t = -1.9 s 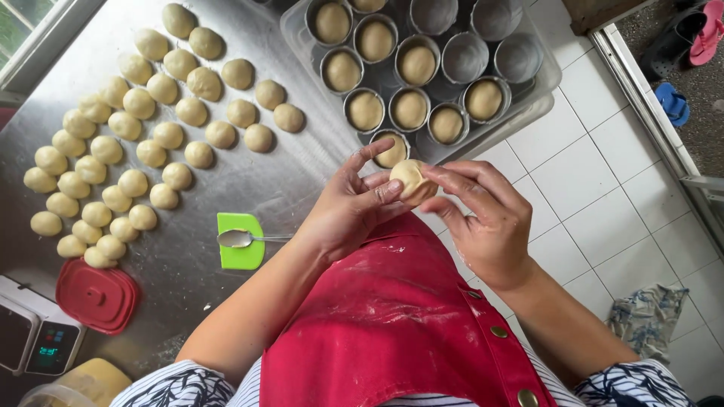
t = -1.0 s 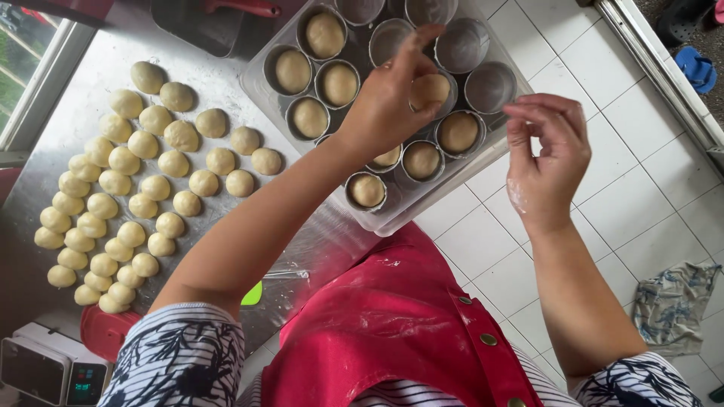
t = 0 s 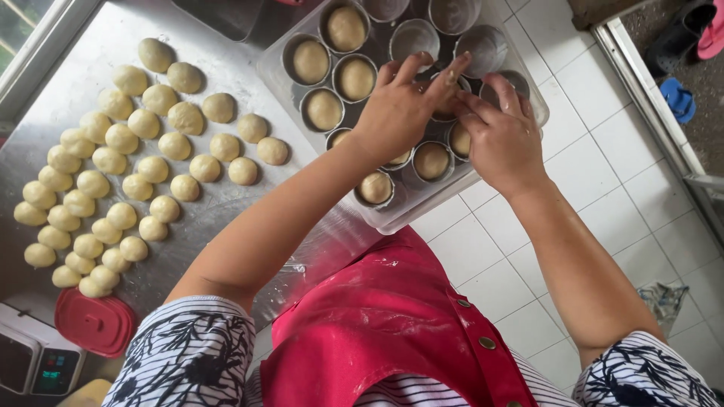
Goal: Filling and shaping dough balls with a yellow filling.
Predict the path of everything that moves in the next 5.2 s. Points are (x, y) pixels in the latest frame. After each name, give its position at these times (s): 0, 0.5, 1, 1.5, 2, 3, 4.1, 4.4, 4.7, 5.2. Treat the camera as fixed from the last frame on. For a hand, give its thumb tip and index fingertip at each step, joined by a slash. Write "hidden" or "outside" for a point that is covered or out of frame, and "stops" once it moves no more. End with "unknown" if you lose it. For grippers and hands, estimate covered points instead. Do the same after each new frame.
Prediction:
filled dough ball: (413, 127) (395, 139) (395, 139) hidden hidden hidden hidden hidden hidden hidden
pale dough ball: (29, 214) (29, 214) (78, 221) (146, 261) (232, 311) (250, 291) (257, 266) (263, 265) (273, 270) (273, 270)
left hand: (431, 102)/(464, 55) (150, 130)/(121, 102) (61, 232)/(0, 227) (120, 299)/(119, 295) (269, 338)/(238, 323) (270, 327)/(226, 312) (248, 297)/(202, 285) (243, 292)/(201, 281) (266, 318)/(220, 309) (284, 329)/(251, 306)
right hand: (469, 119)/(457, 107) (509, 163)/(483, 156) (457, 217)/(435, 214) (318, 310)/(297, 315) (274, 333)/(249, 318) (280, 318)/(257, 286) (242, 297)/(221, 273) (239, 297)/(225, 271) (277, 316)/(256, 292) (282, 314)/(261, 297)

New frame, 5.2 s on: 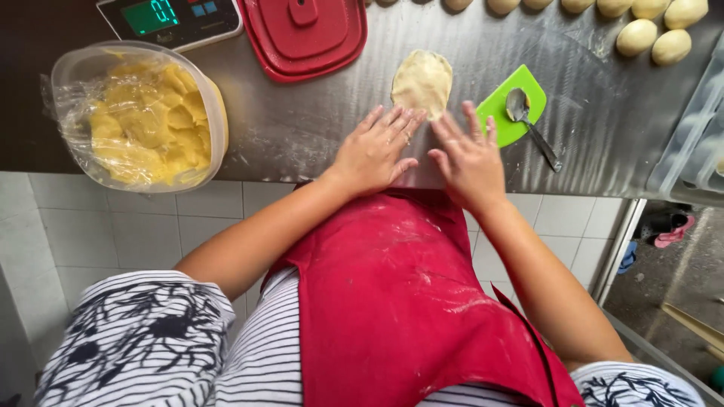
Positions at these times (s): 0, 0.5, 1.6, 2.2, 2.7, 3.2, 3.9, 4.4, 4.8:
pale dough ball: (422, 85) (422, 85) (422, 85) (422, 85) (422, 85) (422, 85) (398, 107) (404, 107) (406, 110)
metal spoon: (532, 128) (521, 129) (49, 202) (67, 208) (192, 154) (403, 126) (451, 117) (520, 137) (536, 149)
dollop of yellow filling: hidden hidden hidden (131, 193) (224, 137) (385, 113) (395, 114) (408, 110) (408, 110)
left hand: (416, 159)/(421, 108) (385, 137)/(375, 87) (142, 207)/(16, 220) (139, 211)/(24, 218) (247, 220)/(168, 186) (397, 174)/(394, 115) (410, 179)/(417, 118) (380, 134)/(383, 87) (387, 128)/(370, 73)
right hand: (437, 146)/(444, 111) (525, 143)/(530, 141) (118, 162)/(122, 163) (135, 175)/(143, 171) (266, 129)/(272, 132) (432, 124)/(435, 125) (478, 119)/(477, 118) (533, 144)/(536, 144) (447, 116)/(456, 97)

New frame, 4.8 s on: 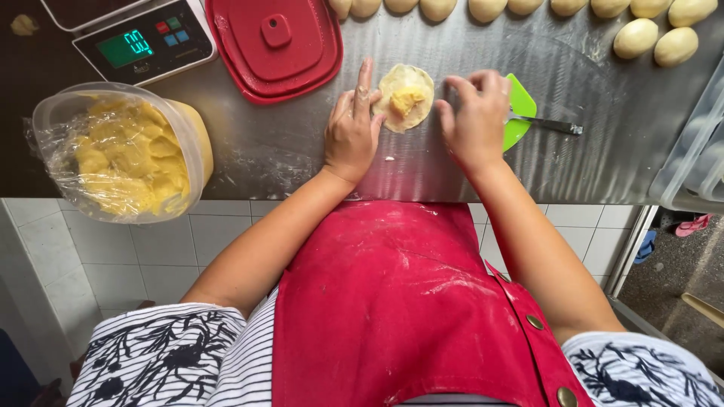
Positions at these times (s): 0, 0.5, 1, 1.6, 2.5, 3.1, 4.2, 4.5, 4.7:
pale dough ball: (404, 97) (413, 100) (412, 95) (419, 110) (422, 112) (426, 121) stops
dollop of yellow filling: (406, 99) (411, 103) (412, 89) (421, 100) hidden hidden hidden hidden hidden
left hand: (385, 117)/(365, 61) (390, 111)/(352, 51) (396, 125)/(391, 52) (420, 105)/(473, 33) (423, 118)/(443, 78) (428, 124)/(449, 78) (423, 120)/(428, 78) (422, 126)/(432, 79) (425, 133)/(437, 85)
right hand: (446, 102)/(454, 82) (443, 100)/(450, 97) (411, 120)/(424, 106) (433, 116)/(438, 106) (430, 116)/(441, 107) (432, 119)/(461, 99) (435, 133)/(439, 114) (432, 128)/(438, 123) (430, 137)/(432, 125)

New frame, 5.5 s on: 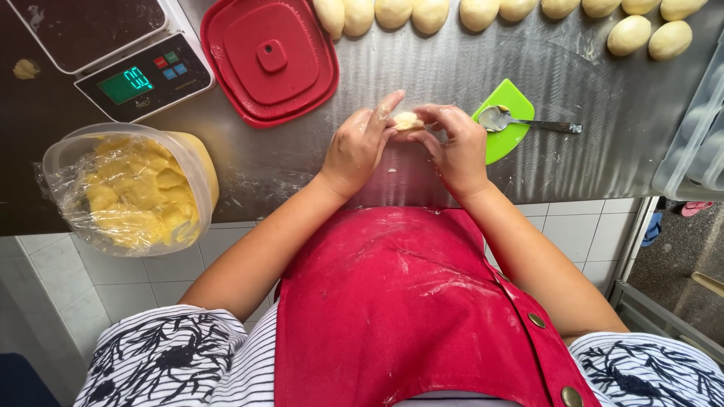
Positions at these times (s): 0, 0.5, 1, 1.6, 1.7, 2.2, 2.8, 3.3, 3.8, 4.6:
pale dough ball: (405, 122) (406, 129) (406, 129) (409, 134) (408, 131) (409, 132) (412, 158) (420, 151) (434, 154) (438, 175)
left hand: (394, 129)/(400, 89) (401, 136)/(409, 104) (403, 140)/(403, 90) (405, 137)/(409, 90) (405, 134)/(408, 85) (403, 131)/(391, 84) (403, 158)/(389, 94) (407, 152)/(398, 101) (407, 148)/(403, 97) (423, 154)/(427, 107)
right hand: (411, 133)/(417, 112) (420, 129)/(416, 118) (420, 135)/(416, 128) (414, 137)/(420, 127) (415, 134)/(420, 127) (412, 137)/(415, 131) (422, 174)/(432, 135) (434, 165)/(442, 144) (441, 175)/(443, 170) (454, 179)/(461, 167)

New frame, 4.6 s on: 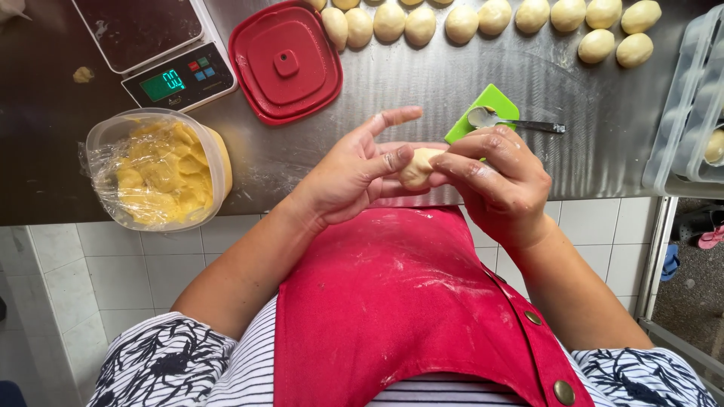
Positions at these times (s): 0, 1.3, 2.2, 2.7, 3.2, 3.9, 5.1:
pale dough ball: (421, 168) (555, 133) (639, 69) (634, 63) (640, 64) (638, 78) (633, 83)
left hand: (406, 148)/(415, 112) (543, 119)/(533, 98) (618, 81)/(608, 35) (623, 62)/(598, 11) (628, 78)/(614, 13) (620, 59)/(603, 26) (610, 70)/(599, 38)
right hand: (434, 171)/(436, 157) (574, 144)/(596, 120) (636, 85)/(676, 58) (665, 72)/(691, 46) (646, 83)/(670, 51) (640, 108)/(689, 55) (664, 86)/(691, 54)

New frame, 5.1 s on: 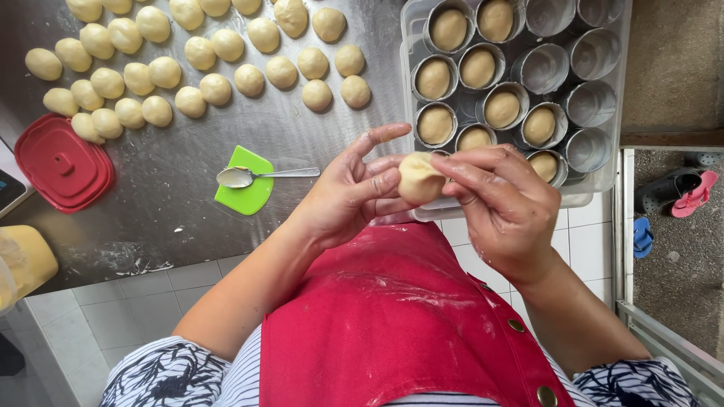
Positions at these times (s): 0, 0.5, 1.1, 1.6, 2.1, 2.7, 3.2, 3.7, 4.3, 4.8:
pale dough ball: (421, 179) (425, 175) (430, 178) (436, 195) (458, 173) (578, 133) (601, 82) (588, 66) (526, 86) (526, 86)
left hand: (394, 174)/(405, 126) (400, 168)/(410, 132) (402, 170)/(416, 131) (414, 179)/(423, 139) (424, 177)/(433, 143) (518, 135)/(516, 91) (544, 89)/(606, 50) (546, 75)/(602, 34) (189, 16)/outside (137, 45)/outside
right hand: (441, 182)/(437, 162) (437, 185)/(439, 178) (442, 197)/(445, 169) (442, 214)/(437, 186) (446, 204)/(450, 177) (592, 185)/(614, 141) (601, 144)/(608, 131) (560, 115)/(548, 91) (587, 169)/(570, 157) (547, 231)/(526, 220)

